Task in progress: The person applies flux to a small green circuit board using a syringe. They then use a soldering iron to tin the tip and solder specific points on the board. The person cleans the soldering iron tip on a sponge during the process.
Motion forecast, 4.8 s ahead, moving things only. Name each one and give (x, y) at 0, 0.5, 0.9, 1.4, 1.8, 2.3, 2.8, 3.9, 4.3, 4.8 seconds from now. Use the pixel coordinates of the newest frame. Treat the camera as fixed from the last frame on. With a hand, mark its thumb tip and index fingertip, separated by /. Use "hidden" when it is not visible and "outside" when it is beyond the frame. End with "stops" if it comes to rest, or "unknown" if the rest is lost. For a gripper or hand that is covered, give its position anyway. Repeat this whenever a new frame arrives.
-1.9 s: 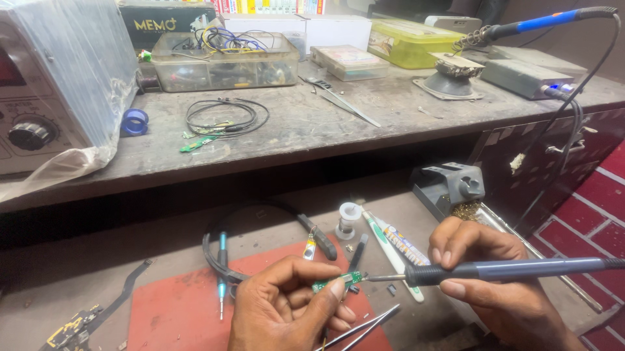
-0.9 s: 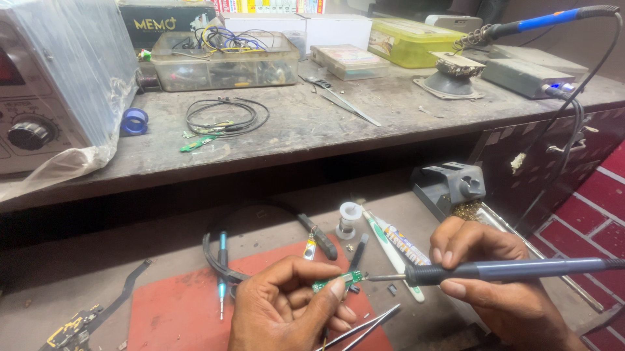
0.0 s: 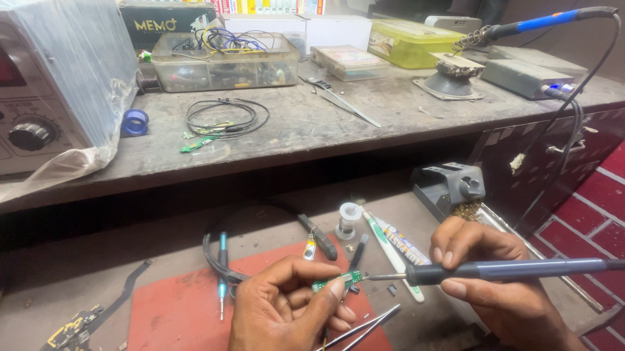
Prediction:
gray-blue soldering iron with black grip: (491, 270) (493, 269) (490, 271) (490, 270) (492, 269) (491, 272) (494, 266) (519, 240) (518, 248) (517, 249)
right hand: (453, 286)/(450, 268) (459, 284)/(454, 265) (452, 288)/(448, 270) (451, 287)/(449, 269) (456, 284)/(450, 268) (454, 287)/(452, 271) (462, 277)/(457, 260) (521, 205)/(492, 242) (515, 213)/(491, 244) (505, 218)/(490, 239)

